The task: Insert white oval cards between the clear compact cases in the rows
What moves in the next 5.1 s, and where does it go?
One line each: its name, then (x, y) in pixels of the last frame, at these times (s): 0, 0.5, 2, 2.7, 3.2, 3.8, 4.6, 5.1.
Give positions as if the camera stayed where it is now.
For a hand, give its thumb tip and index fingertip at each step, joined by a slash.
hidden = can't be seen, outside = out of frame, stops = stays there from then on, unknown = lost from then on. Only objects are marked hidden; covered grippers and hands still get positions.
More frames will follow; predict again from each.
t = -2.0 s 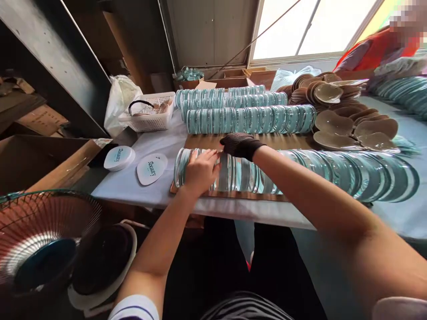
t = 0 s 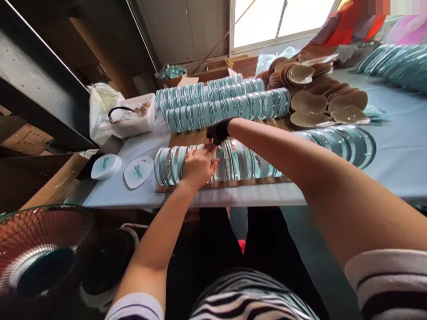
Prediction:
left hand: (216, 161)/(218, 149) (214, 159)/(216, 148) (237, 160)/(235, 146) (237, 160)/(236, 147) (235, 161)/(235, 148) (258, 161)/(254, 145) (268, 157)/(262, 137) (283, 161)/(284, 135)
right hand: (217, 148)/(211, 145) (224, 183)/(221, 185) unknown

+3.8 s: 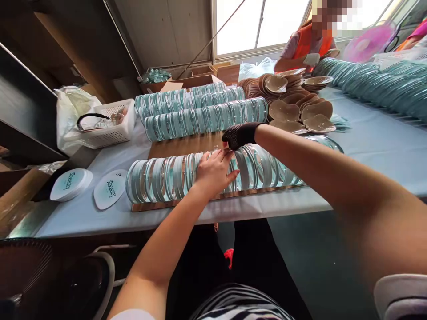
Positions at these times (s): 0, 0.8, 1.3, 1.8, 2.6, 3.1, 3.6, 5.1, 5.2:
row of clear compact cases on cardboard strip: (237, 169) (237, 169) (237, 169) (237, 169) (237, 169) (203, 176) stops
left hand: (237, 170)/(233, 153) (246, 166)/(240, 145) (260, 169)/(260, 144) (257, 171)/(253, 151) (119, 194)/(111, 177) (119, 193)/(124, 187) (189, 184)/(188, 164) (283, 165)/(275, 143) (283, 166)/(275, 146)
right hand: (232, 148)/(224, 149) (264, 164)/(257, 160) unknown

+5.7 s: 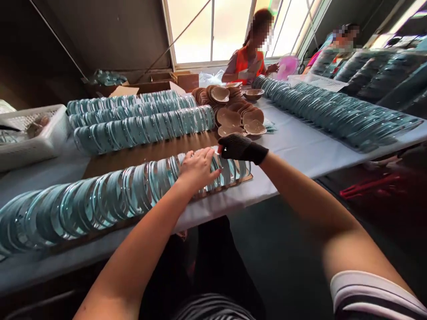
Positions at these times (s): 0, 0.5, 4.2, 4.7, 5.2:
stack of white oval cards: outside outside outside outside (39, 286)
left hand: (219, 169)/(214, 150) (220, 166)/(214, 147) outside outside outside/(52, 295)
right hand: (221, 154)/(218, 155) (232, 184)/(228, 183) (141, 237)/(142, 232) (98, 287)/(104, 288) (81, 267)/(95, 246)

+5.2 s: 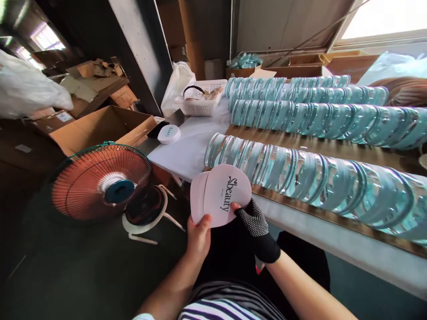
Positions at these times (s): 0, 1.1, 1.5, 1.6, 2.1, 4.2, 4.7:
stack of white oval cards: (219, 195) (275, 215) (294, 198) (299, 193) outside outside outside
white oval beauty card: (228, 193) (287, 217) (301, 253) outside outside hidden hidden
left hand: (209, 214)/(207, 201) (264, 217)/(258, 208) unknown
right hand: (231, 201)/(232, 192) (312, 212)/(312, 214) (355, 259)/(340, 248) outside unknown

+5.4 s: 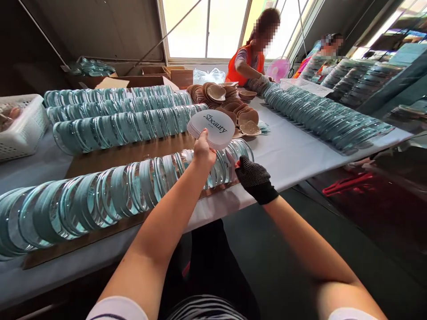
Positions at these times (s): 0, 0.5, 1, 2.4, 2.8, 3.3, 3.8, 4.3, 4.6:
stack of white oval cards: (211, 129) (212, 130) (208, 133) (195, 131) (194, 130) (194, 134) (175, 131) (171, 136) (171, 135)
white oval beauty card: hidden hidden (217, 133) (217, 171) hidden hidden hidden hidden hidden
white oval beauty card: hidden hidden hidden hidden hidden (201, 133) (250, 145) (217, 188) (203, 166)
left hand: (206, 130)/(205, 126) (207, 130)/(205, 126) (208, 138)/(211, 133) (190, 132)/(188, 128) (190, 133)/(188, 128) (191, 135)/(190, 130) (173, 134)/(172, 128) (165, 137)/(163, 132) (165, 137)/(164, 132)
right hand: (238, 167)/(239, 168) (230, 174)/(226, 174) (226, 142)/(229, 123) (216, 181)/(215, 176) (216, 171)/(209, 168) (223, 142)/(230, 124) (246, 167)/(250, 154) (225, 190)/(222, 178) (208, 179)/(214, 171)

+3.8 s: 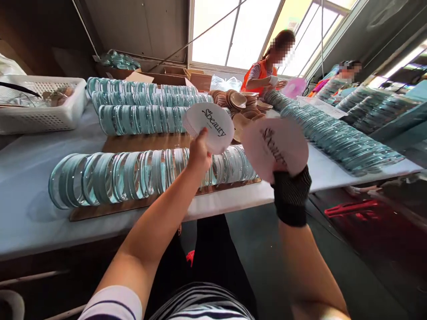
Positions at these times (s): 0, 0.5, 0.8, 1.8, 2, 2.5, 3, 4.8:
stack of white oval cards: (209, 127) (201, 131) (201, 130) (202, 130) (202, 131) (202, 128) (189, 127) (182, 134)
white oval beauty card: (274, 148) (239, 181) (225, 162) (222, 168) hidden hidden hidden hidden
white oval beauty card: hidden hidden hidden hidden hidden (206, 127) (253, 145) hidden
left hand: (208, 129)/(206, 124) (197, 131)/(195, 127) (197, 131)/(195, 126) (197, 131)/(195, 127) (197, 131)/(194, 127) (200, 131)/(198, 126) (187, 129)/(185, 125) (182, 134)/(182, 130)
right hand: (269, 167)/(272, 156) (248, 183)/(244, 174) (229, 174)/(234, 168) (223, 174)/(222, 176) (222, 175)/(220, 180) (233, 140)/(237, 127) (248, 166)/(252, 157) (201, 146)/(203, 128)

